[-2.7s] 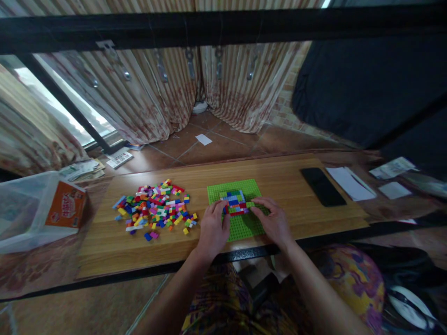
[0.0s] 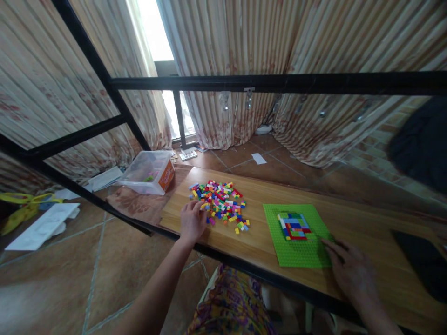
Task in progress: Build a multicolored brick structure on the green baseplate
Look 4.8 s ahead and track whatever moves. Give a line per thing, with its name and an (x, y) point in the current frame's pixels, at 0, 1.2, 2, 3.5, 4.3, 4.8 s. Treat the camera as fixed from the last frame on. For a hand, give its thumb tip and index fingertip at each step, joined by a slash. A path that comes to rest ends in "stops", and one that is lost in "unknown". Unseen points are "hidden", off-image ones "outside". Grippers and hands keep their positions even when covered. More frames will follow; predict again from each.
light blue brick: hidden (272, 262) (292, 262) (304, 269) (296, 257) hidden
white brick: hidden hidden hidden (194, 184) (228, 209) (261, 234)
left hand: (204, 211)/(205, 203) (265, 272)/(269, 270) (233, 210)/(236, 207) (213, 187)/(212, 187) (240, 210)/(239, 203) (259, 232)/(258, 226)
right hand: (329, 251)/(322, 242) (270, 267)/(267, 256) (291, 267)/(289, 259) (304, 272)/(301, 266) (293, 258)/(290, 251) (263, 239)/(258, 240)

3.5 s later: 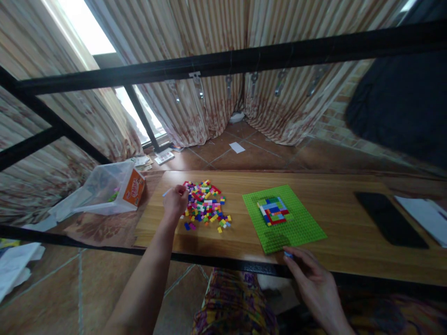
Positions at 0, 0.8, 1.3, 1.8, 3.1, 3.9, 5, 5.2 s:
light blue brick: (287, 254) (277, 247) hidden hidden (247, 229) (267, 215) (268, 201) (269, 202)
white brick: (166, 193) (205, 213) (241, 231) (236, 217) (234, 213) stops
left hand: (188, 191)/(187, 190) (214, 213)/(214, 205) (237, 232)/(236, 224) (221, 232)/(221, 223) (215, 234)/(219, 232) (211, 230)/(214, 222) stops
right hand: (287, 257)/(284, 251) (274, 249)/(272, 240) (243, 237)/(239, 238) (234, 219)/(231, 219) (238, 223)/(237, 225) (267, 216)/(266, 204) (269, 201)/(266, 200) (272, 204)/(265, 200)

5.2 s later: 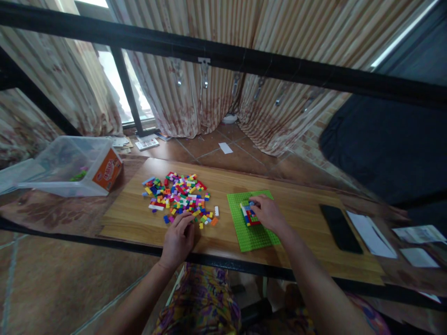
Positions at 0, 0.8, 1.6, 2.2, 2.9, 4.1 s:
orange brick: (214, 221) (214, 221) (214, 221) (214, 221) (234, 218) (255, 200)
right hand: (253, 207)/(248, 202) (251, 204)/(247, 206) (251, 205)/(247, 205) (243, 207)/(240, 200) (232, 221)/(228, 215) (256, 205)/(253, 205)

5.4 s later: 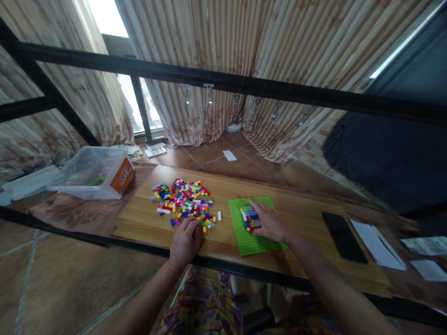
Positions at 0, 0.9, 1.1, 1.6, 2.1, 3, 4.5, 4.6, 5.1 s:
orange brick: hidden hidden hidden hidden hidden hidden (274, 206) (269, 206) (264, 207)
left hand: (198, 227)/(202, 224) (199, 235)/(203, 233) (199, 237)/(203, 234) (193, 233)/(199, 231) (165, 203)/(164, 197) (177, 199)/(180, 200) (251, 219)/(249, 213) (249, 218)/(248, 210) (254, 212)/(258, 202)
right hand: (253, 233)/(247, 202) (204, 218)/(198, 212) (203, 218)/(199, 216) (201, 221)/(199, 221) (210, 222)/(206, 225) (218, 235)/(213, 236) (277, 208)/(271, 204) (273, 207)/(267, 202) (268, 209)/(260, 196)

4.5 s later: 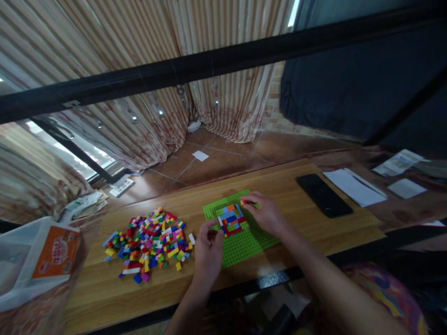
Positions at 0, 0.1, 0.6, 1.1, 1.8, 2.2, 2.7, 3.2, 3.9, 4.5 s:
dark blue brick: hidden hidden hidden hidden hidden hidden hidden (227, 303) (247, 216) (239, 211)
left hand: (222, 231)/(219, 224) (221, 229)/(218, 220) (225, 219)/(226, 206) (235, 218)/(236, 204) (210, 242)/(205, 222) (120, 264)/(119, 255) (114, 260)/(118, 251) (228, 307)/(231, 301) (221, 247)/(221, 230) (236, 237)/(232, 216)
right hand: (245, 204)/(238, 201) (242, 204)/(235, 200) (240, 207)/(227, 197) (239, 206)/(226, 200) (243, 211)/(239, 200) (266, 229)/(265, 222) (273, 241)/(271, 233) (230, 302)/(225, 294) (248, 221)/(246, 215) (238, 215)/(238, 210)

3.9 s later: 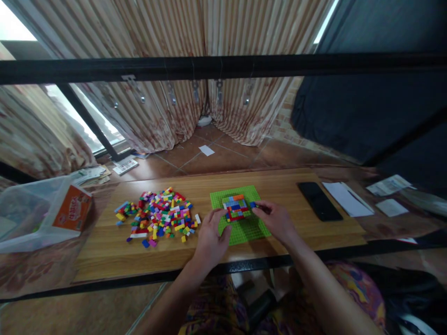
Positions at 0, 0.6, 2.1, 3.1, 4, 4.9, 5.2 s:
dark blue brick: (253, 205) (244, 202) stops
black brick: hidden hidden hidden hidden (167, 231) (211, 254) (210, 258)
left hand: (227, 226)/(229, 212) (239, 222)/(238, 203) (243, 218)/(244, 201) (147, 245)/(141, 232) (158, 238)/(162, 229) (207, 250)/(212, 245) (208, 257)/(212, 250)
right hand: (253, 209)/(251, 205) (243, 204)/(243, 201) (251, 201)/(249, 201) (253, 235)/(258, 224) (237, 240)/(237, 232) (208, 263)/(200, 249) (208, 265)/(203, 259)

